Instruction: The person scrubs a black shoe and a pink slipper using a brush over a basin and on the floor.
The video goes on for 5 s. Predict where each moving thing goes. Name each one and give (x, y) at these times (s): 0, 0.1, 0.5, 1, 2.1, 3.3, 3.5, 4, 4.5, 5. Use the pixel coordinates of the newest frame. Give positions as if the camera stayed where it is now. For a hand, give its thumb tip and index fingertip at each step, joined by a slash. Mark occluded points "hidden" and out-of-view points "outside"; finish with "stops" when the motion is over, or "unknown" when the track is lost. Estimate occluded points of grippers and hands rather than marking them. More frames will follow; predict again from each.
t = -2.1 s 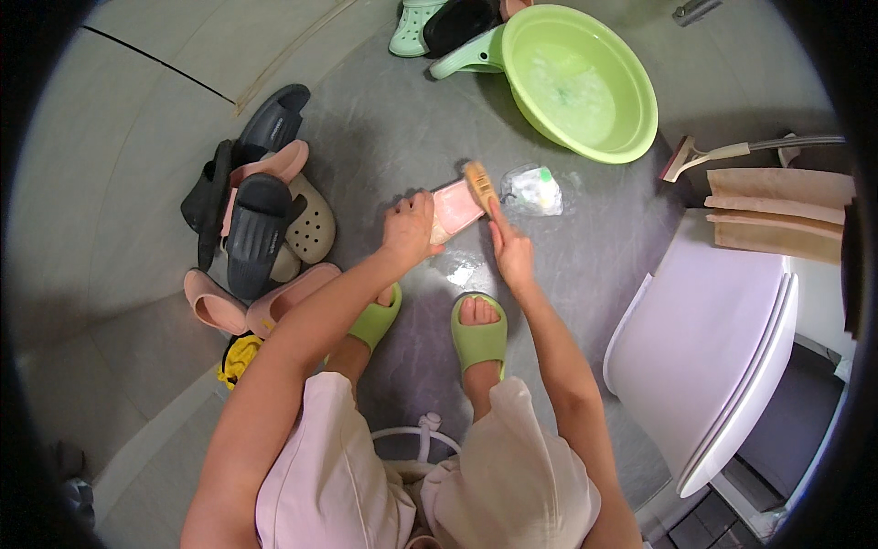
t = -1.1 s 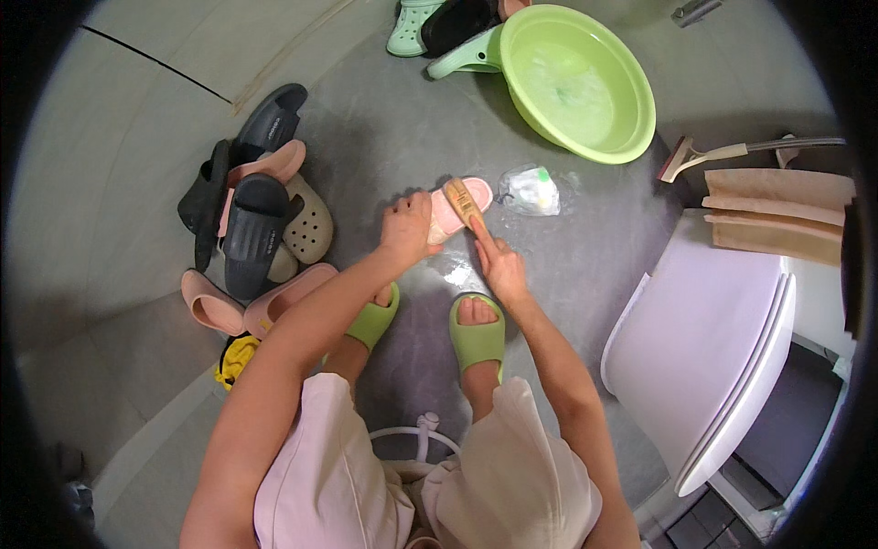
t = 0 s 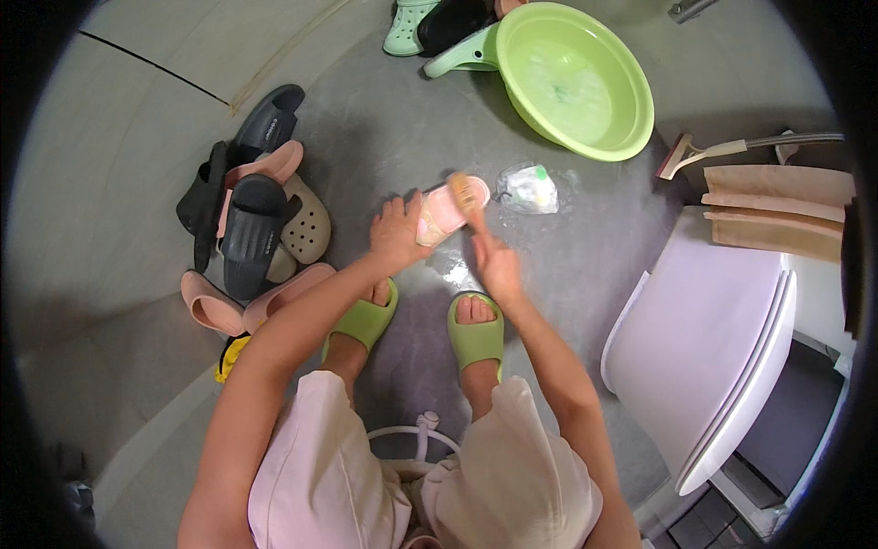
wooden scrub brush: (468, 205) (453, 215) (460, 197) (497, 188) (507, 190) (504, 180) (496, 188) (473, 220) (454, 249) (491, 225)
left hand: (427, 252)/(416, 194) (425, 253)/(412, 195) (444, 250)/(428, 222) (442, 253)/(435, 226) (443, 252)/(429, 224) (411, 238)/(411, 193) (425, 244)/(423, 191) (428, 252)/(425, 191) (425, 254)/(424, 192) (416, 235)/(433, 184)
right hand: (479, 239)/(482, 210) (473, 244)/(473, 215) (477, 239)/(476, 211) (501, 231)/(499, 201) (511, 213)/(512, 193) (506, 205)/(512, 189) (492, 218)/(505, 205) (461, 251)/(481, 229) (439, 274)/(463, 252) (514, 246)/(511, 227)

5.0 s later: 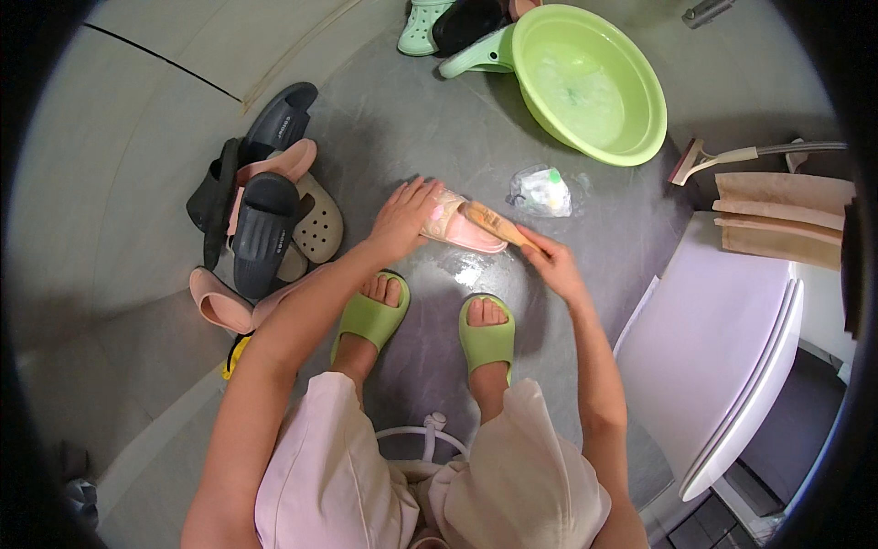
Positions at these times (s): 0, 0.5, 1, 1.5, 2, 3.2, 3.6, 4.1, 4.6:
pink slipper with patterned strap: (453, 224) (451, 213) (451, 215) (455, 216) (451, 220) (422, 227) (424, 227) (427, 228) (433, 227)
wooden scrub brush: (499, 226) (465, 223) (458, 221) (478, 236) (485, 237) (476, 235) (467, 237) (477, 248) (505, 245)
left hand: (423, 235)/(441, 185) (434, 226)/(448, 191) (427, 228)/(447, 190) (428, 227)/(449, 192) (429, 232)/(456, 192) (399, 246)/(410, 200) (400, 244)/(414, 198) stops
right hand: (522, 247)/(520, 228) (481, 230)/(488, 223) (458, 224)/(467, 231) (502, 247)/(507, 254) (514, 261)/(518, 264) (503, 247)/(506, 254) (494, 243)/(494, 246) (496, 259)/(494, 266) (528, 263)/(524, 270)

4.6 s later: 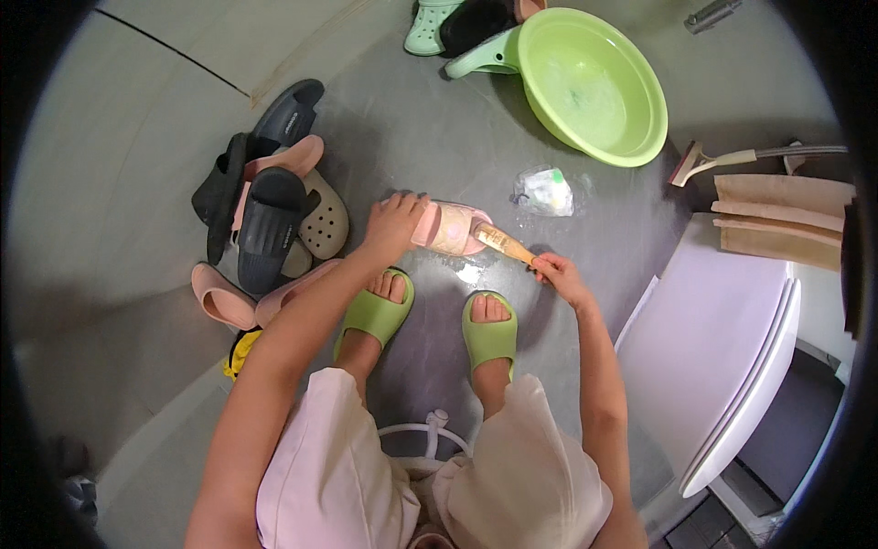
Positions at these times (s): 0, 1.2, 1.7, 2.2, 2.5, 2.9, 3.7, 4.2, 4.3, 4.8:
pink slipper with patterned strap: (438, 226) (443, 222) (452, 207) (448, 214) (430, 205) (421, 204) (428, 211) (421, 227) (416, 212) (398, 167)
wooden scrub brush: (508, 246) (473, 219) (513, 213) (480, 224) (468, 184) (458, 189) (457, 192) (444, 232) (446, 221) (439, 194)
left hand: (409, 246)/(424, 199) (437, 236)/(427, 218) (440, 216)/(437, 194) (455, 243)/(443, 189) (431, 228)/(433, 172) (421, 230)/(429, 173) (435, 236)/(430, 186) (428, 213)/(446, 219) (427, 223)/(443, 214) (420, 209)/(434, 181)
right hand: (530, 263)/(526, 270) (485, 254)/(497, 223) (540, 247)/(543, 228) (484, 232)/(485, 218) (479, 189)/(480, 177) (467, 178)/(470, 177) (467, 193)/(474, 189) (458, 256)/(453, 231) (463, 255)/(465, 240) (465, 236)/(471, 247)

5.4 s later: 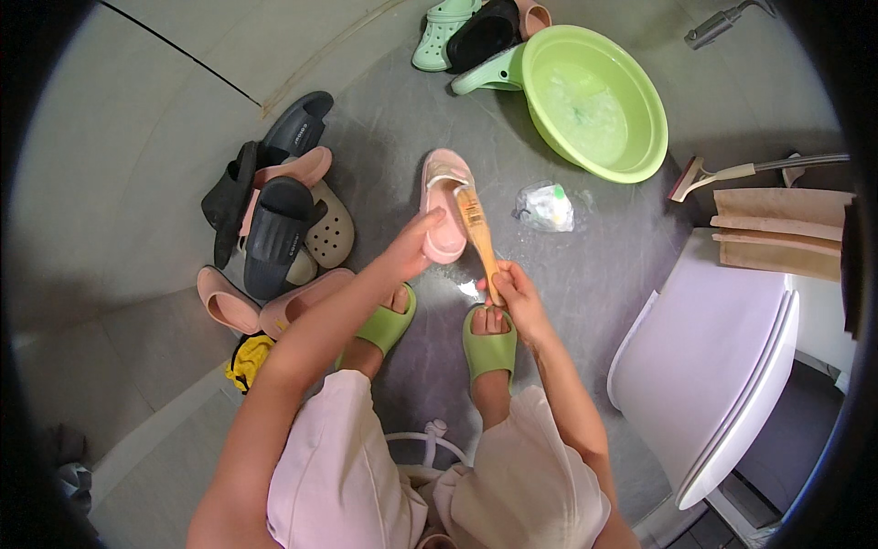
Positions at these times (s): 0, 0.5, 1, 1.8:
pink slipper with patterned strap: (444, 206) (466, 228) (466, 233) (471, 234)
wooden scrub brush: (479, 232) (500, 245) (486, 256) (531, 263)
left hand: (439, 218)/(451, 210) (446, 247)/(449, 217) (448, 237)/(462, 208) (449, 241)/(464, 208)
right hand: (497, 271)/(485, 269) (517, 277)/(522, 261) (506, 280)/(509, 262) (547, 286)/(548, 271)

